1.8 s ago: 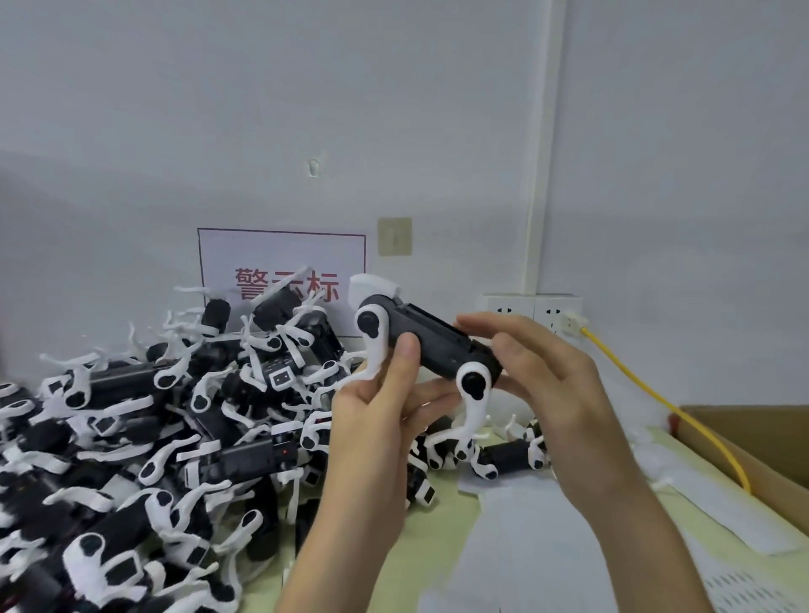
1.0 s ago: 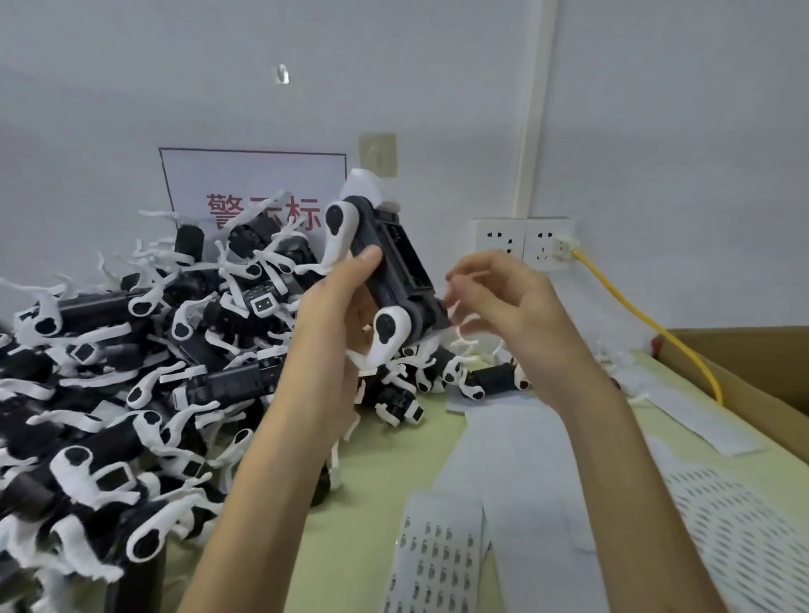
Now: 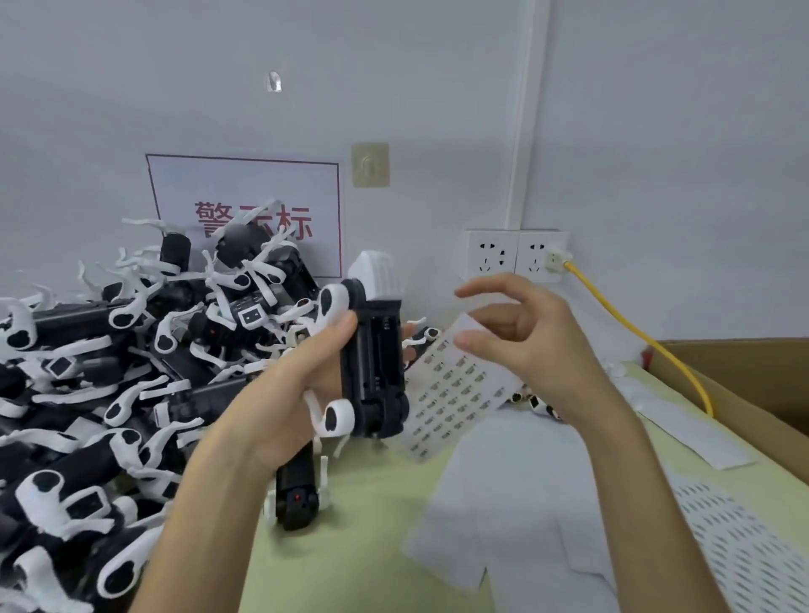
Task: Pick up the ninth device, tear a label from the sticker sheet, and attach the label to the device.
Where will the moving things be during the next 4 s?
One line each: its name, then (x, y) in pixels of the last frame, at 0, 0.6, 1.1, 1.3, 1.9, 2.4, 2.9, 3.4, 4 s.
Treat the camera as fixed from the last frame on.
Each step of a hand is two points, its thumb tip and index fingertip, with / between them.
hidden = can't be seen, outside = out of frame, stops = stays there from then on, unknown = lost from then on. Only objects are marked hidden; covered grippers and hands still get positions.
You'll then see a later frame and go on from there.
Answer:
black and white robot dog toy: (373, 358) (397, 334) (395, 334) (400, 337) (390, 337) (380, 332) (362, 321) (370, 311) (376, 318)
white sticker sheet: (450, 387) (447, 398) (446, 374) (447, 378) (436, 379) (469, 504) stops
small white label: hidden hidden hidden hidden (445, 302) (460, 281) (425, 320) (415, 281) (421, 289)
left hand: (363, 305)/(410, 311) (386, 285)/(425, 284) (385, 282)/(429, 283) (381, 288)/(433, 289) (371, 291)/(422, 300) (362, 289)/(407, 292) (346, 270)/(398, 282) (364, 276)/(392, 282) (376, 306)/(397, 286)
right hand: (453, 340)/(456, 298) (444, 309)/(440, 307) (437, 312)/(439, 299) (435, 313)/(442, 303) (450, 300)/(444, 302) (461, 292)/(461, 286) (430, 314)/(445, 290) (425, 282)/(414, 294) (430, 285)/(425, 285)

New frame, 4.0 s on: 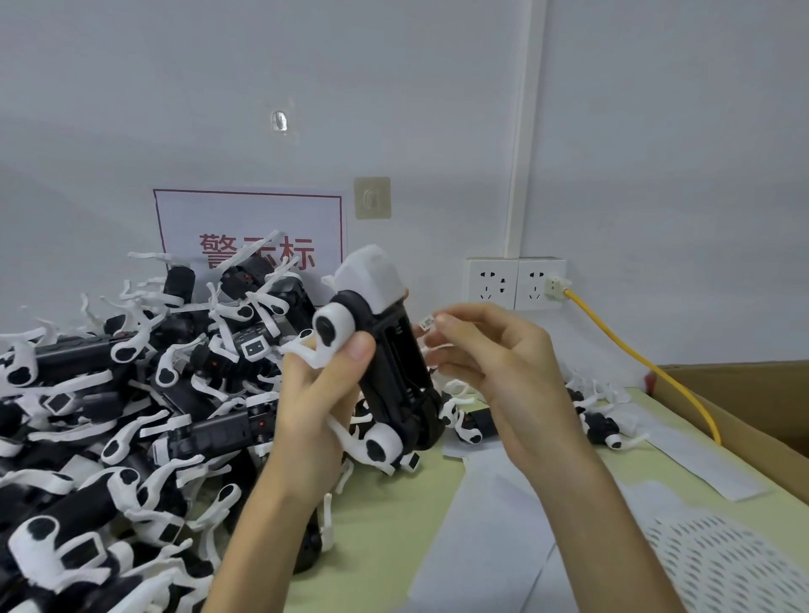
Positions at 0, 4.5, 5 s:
black and white robot dog toy: (386, 358) (289, 260) (297, 270)
small white label: (427, 324) (340, 272) hidden
left hand: (386, 346)/(406, 324) (353, 276)/(257, 343) unknown

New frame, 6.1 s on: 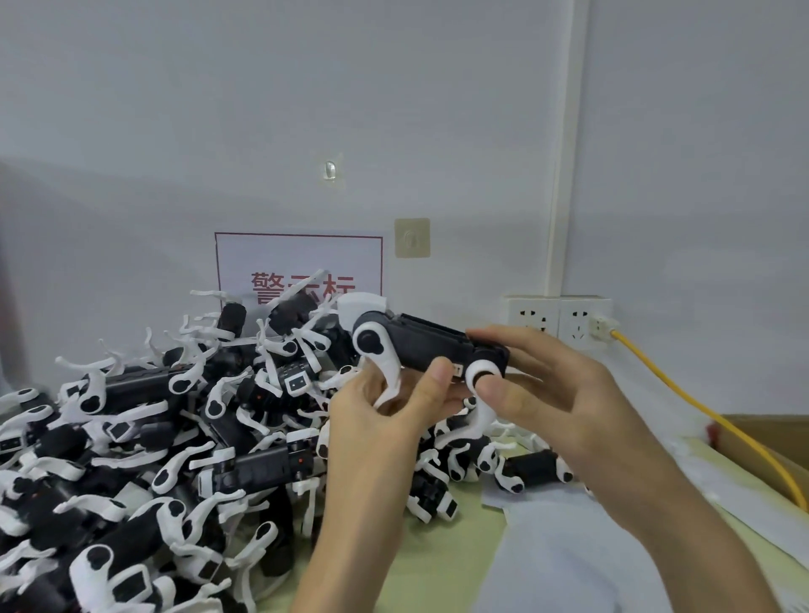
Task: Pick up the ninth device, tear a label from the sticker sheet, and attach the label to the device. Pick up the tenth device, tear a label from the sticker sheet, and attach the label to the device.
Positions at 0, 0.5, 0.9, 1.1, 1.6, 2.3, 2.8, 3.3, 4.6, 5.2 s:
black and white robot dog toy: (423, 344) (433, 362) (521, 383) (724, 377) hidden hidden hidden hidden hidden hidden
black and white robot dog toy: hidden hidden (371, 405) (371, 405) (361, 411) (365, 416) (419, 462) (428, 399) (428, 363) (373, 352)
left hand: (456, 352)/(449, 361) (458, 382)/(453, 379) (472, 429)/(474, 406) (386, 431)/(368, 391) (337, 433)/(340, 426) (352, 427)/(354, 422) (407, 443)/(416, 441) (395, 404)/(410, 406) (418, 383)/(417, 363) (387, 373)/(379, 318)
right hand: (480, 389)/(464, 338) (477, 402)/(470, 354) (559, 382)/(535, 397) (743, 392)/(725, 391) (714, 391)/(692, 365) (434, 440)/(414, 436) (418, 426)/(403, 444) (433, 426)/(454, 371) (444, 373)/(444, 362) (516, 365)/(491, 362)

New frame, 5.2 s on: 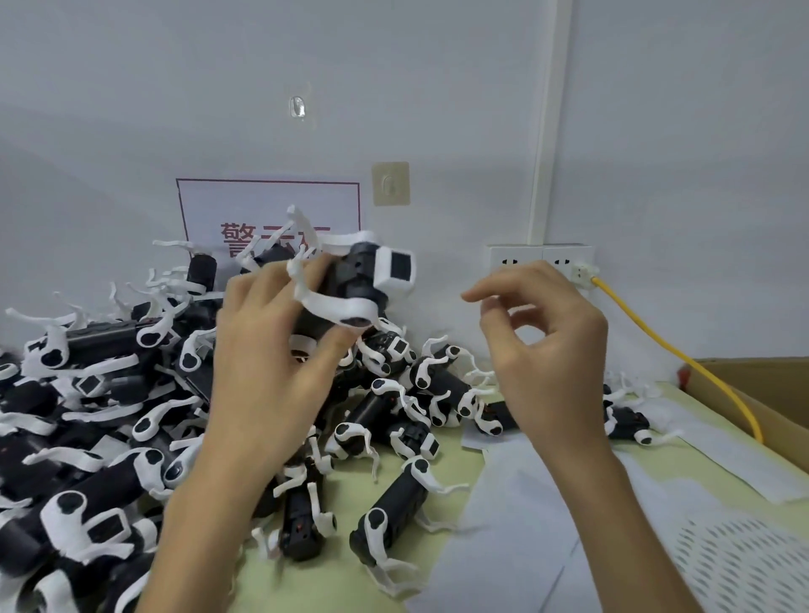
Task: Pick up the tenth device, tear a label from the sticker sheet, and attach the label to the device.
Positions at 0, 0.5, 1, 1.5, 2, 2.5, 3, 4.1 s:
black and white robot dog toy: (339, 288) (339, 298) (406, 329) (373, 315) (370, 313) (362, 318) (352, 332) (398, 351)
white sticker sheet: (499, 546) (499, 546) (499, 546) (499, 546) (499, 546) (495, 542) (439, 347) (448, 371)
left hand: (358, 313)/(348, 257) (311, 274)/(369, 275) (399, 334)/(410, 346) (354, 295)/(403, 285) (338, 292)/(384, 291) (335, 287)/(390, 290) (342, 306)/(410, 321) (369, 320)/(424, 319)
right hand: (492, 303)/(465, 299) (415, 308)/(404, 284) (382, 324)/(423, 302) (400, 320)/(395, 301) (470, 368)/(465, 361) (517, 461)/(512, 451) (454, 363)/(445, 349) (431, 335)/(443, 332)

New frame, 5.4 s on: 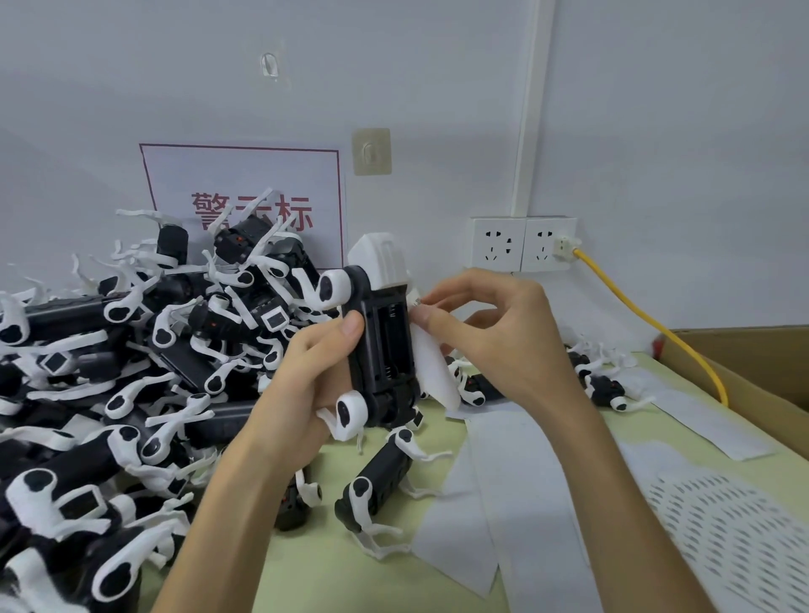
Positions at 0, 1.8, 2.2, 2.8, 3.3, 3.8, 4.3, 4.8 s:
black and white robot dog toy: (380, 339) hidden (310, 309) (321, 309) (330, 320) (338, 313) (319, 273) (286, 241)
white sticker sheet: (432, 360) (403, 400) stops
small white label: hidden (414, 330) (403, 310) hidden hidden (437, 277) (394, 218) (319, 264)
right hand: (412, 307)/(425, 306) (418, 320)/(435, 322) (405, 304)/(406, 313) (393, 305)/(387, 301) (397, 312)/(391, 310) (441, 281)/(443, 289) (426, 267)/(383, 228) (351, 316)/(303, 275)

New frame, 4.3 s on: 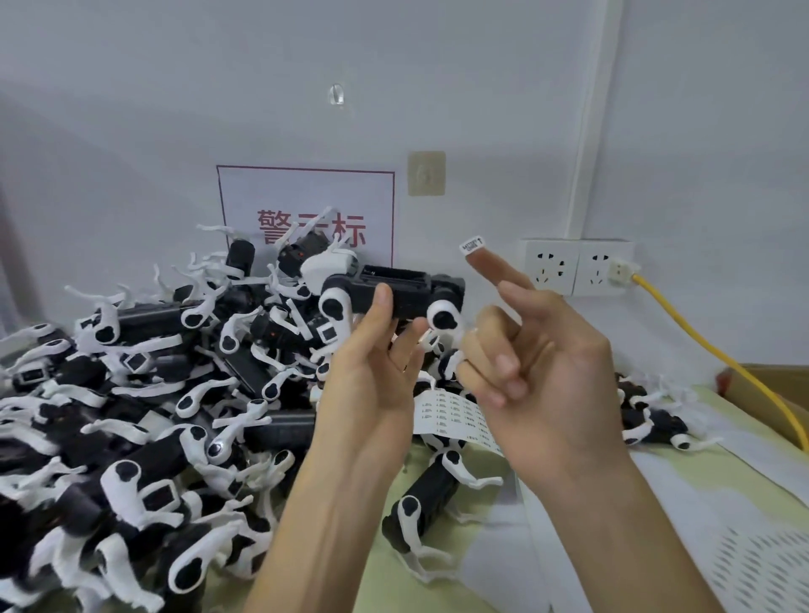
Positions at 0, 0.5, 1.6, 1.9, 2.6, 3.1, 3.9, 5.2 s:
black and white robot dog toy: (389, 293) (364, 263) (371, 268) (371, 269) (364, 277) (350, 294) (346, 305) (545, 340)
small white label: (473, 245) (395, 286) (404, 276) (404, 277) (396, 285) (381, 297) hidden hidden
left hand: (393, 290)/(398, 293) (353, 261)/(396, 271) (400, 285)/(408, 291) (401, 285)/(405, 292) (391, 292)/(393, 307) (376, 303)/(377, 325) (369, 303)/(380, 308) (469, 396)/(470, 387)
right hand: (503, 294)/(461, 254) (422, 337)/(379, 296) (427, 339)/(390, 287) (429, 340)/(387, 290) (423, 346)/(382, 299) (410, 358)/(368, 311) (459, 328)/(423, 306) (591, 331)/(570, 338)

